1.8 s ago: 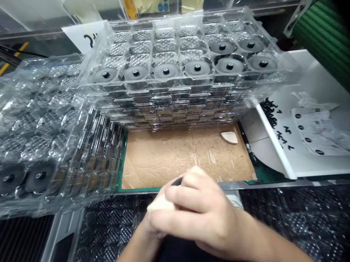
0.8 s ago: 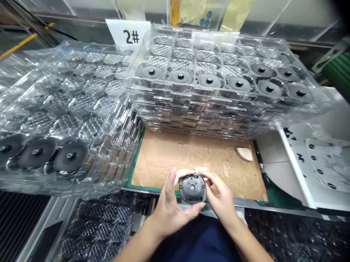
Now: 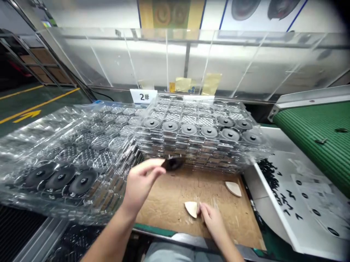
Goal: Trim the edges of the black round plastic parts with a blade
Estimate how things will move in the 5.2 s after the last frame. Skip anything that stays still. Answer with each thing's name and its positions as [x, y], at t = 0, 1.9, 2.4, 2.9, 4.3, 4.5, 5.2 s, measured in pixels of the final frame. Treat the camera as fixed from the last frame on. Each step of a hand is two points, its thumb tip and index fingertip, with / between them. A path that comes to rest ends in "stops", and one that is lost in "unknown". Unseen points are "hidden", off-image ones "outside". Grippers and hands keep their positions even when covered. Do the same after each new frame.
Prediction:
black round plastic part: [173, 163] [208, 121] stops
black round plastic part: hidden hidden hidden outside [178, 196] [180, 201] [192, 216]
cream wedge-shaped sponge: [191, 209] [191, 209] [191, 209] [191, 209] [180, 199] [177, 207] [186, 221]

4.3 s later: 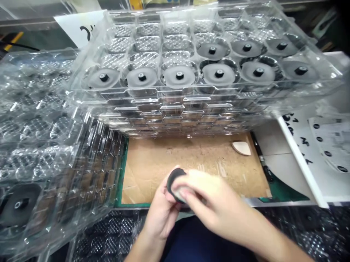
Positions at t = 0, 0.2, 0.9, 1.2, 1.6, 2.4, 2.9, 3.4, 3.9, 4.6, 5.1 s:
black round plastic part: [177, 186] [180, 196] [204, 232] outside [208, 236] [183, 213] [190, 222] [189, 197] [193, 201] [182, 197] [186, 205]
cream wedge-shaped sponge: [180, 194] [179, 212] [201, 261] [209, 216] [212, 198] [190, 236] [211, 248] [224, 185] [238, 206] [214, 185] [222, 192]
left hand: [180, 187]/[180, 170] [187, 202]/[183, 175] [220, 247]/[222, 217] outside/[209, 217] [192, 250]/[206, 210] [186, 220]/[185, 187] [192, 228]/[188, 193] [183, 204]/[180, 175] [191, 217]/[187, 178] [173, 209]/[173, 172] [172, 216]/[184, 190]
right hand: [179, 193]/[165, 196] [185, 210]/[170, 207] outside outside [215, 192]/[208, 192] [186, 238]/[170, 234] [224, 246]/[205, 228] [221, 190]/[213, 179] [231, 210]/[218, 192] [215, 185]/[210, 179] [219, 201]/[209, 187]

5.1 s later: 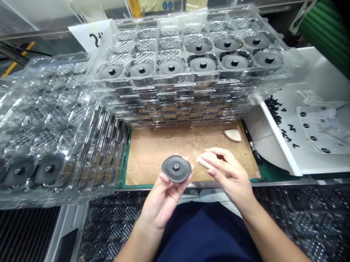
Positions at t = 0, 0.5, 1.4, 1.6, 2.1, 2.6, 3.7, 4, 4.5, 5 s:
black round plastic part: [176, 168] [170, 175] [180, 172] [178, 176] [185, 184] [178, 186] [178, 178] [177, 175] [174, 174] [175, 171]
cream wedge-shaped sponge: [207, 160] [196, 187] [195, 156] [202, 177] [195, 158] [203, 181] [198, 181] [195, 179] [190, 190] [191, 180]
left hand: [164, 172]/[175, 159] [161, 176]/[171, 158] [166, 177]/[177, 161] [167, 176]/[179, 161] [173, 191]/[189, 169] [168, 192]/[183, 164] [181, 195]/[172, 161] [179, 192]/[170, 159] [176, 190]/[168, 158] [181, 184]/[167, 156]
right hand: [205, 168]/[197, 160] [196, 186]/[184, 179] [197, 176]/[185, 170] [202, 176]/[189, 170] [201, 178]/[187, 173] [203, 182]/[188, 179] [199, 189]/[187, 185] [195, 189]/[183, 184] [191, 188]/[179, 182] [191, 186]/[181, 176]

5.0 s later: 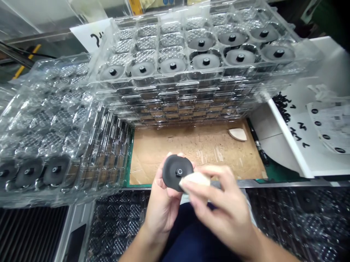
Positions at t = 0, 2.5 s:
black round plastic part: [178, 172] [187, 189]
cream wedge-shaped sponge: [195, 181] [171, 169]
left hand: [185, 186]/[171, 156] [181, 193]/[190, 172]
right hand: [195, 187]/[185, 178] [190, 168]/[173, 171]

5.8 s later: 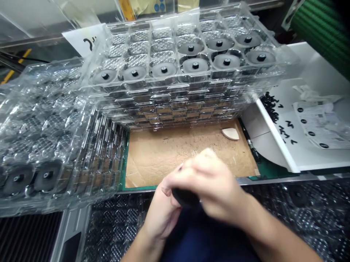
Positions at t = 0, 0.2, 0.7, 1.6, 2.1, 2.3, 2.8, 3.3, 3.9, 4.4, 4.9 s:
black round plastic part: [186, 194] [175, 176] [170, 177] [162, 190] [173, 200] [173, 190] [174, 183] [176, 172] [181, 179] [181, 192] [168, 185]
cream wedge-shaped sponge: hidden [194, 164] [169, 192] [195, 171] [148, 189] [169, 179] [172, 171] [205, 161] [198, 182] [194, 170] [192, 164]
left hand: [188, 193]/[189, 169] [166, 180]/[173, 161] [169, 175]/[173, 161] [154, 195]/[168, 171] [170, 192]/[179, 182] [169, 190]/[179, 180] [165, 186]/[174, 170] [168, 176]/[175, 158] [181, 179]/[182, 161] [181, 184]/[190, 171] [151, 178]/[178, 174]
right hand: [186, 177]/[170, 183] [195, 160]/[189, 159] [169, 186]/[158, 186] [194, 169]/[187, 166] [182, 190]/[161, 189] [176, 179]/[163, 183] [181, 172]/[168, 173] [202, 163]/[195, 155] [198, 183]/[186, 179] [186, 175]/[167, 183] [196, 157]/[192, 150]

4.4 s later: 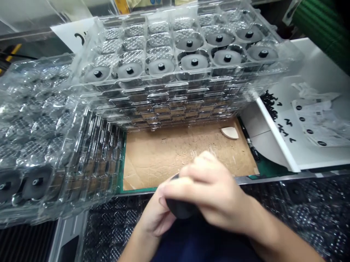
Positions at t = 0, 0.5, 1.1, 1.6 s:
black round plastic part: [181, 197] [168, 190] [174, 187] [188, 213]
cream wedge-shaped sponge: [194, 172] [192, 165] stops
left hand: [181, 189]/[190, 174] [149, 183]/[178, 178] [184, 202]/[140, 176] [195, 238]/[177, 163]
right hand: [187, 181]/[167, 189] [196, 158]/[192, 150] [205, 191]/[192, 196] [201, 227]/[196, 216]

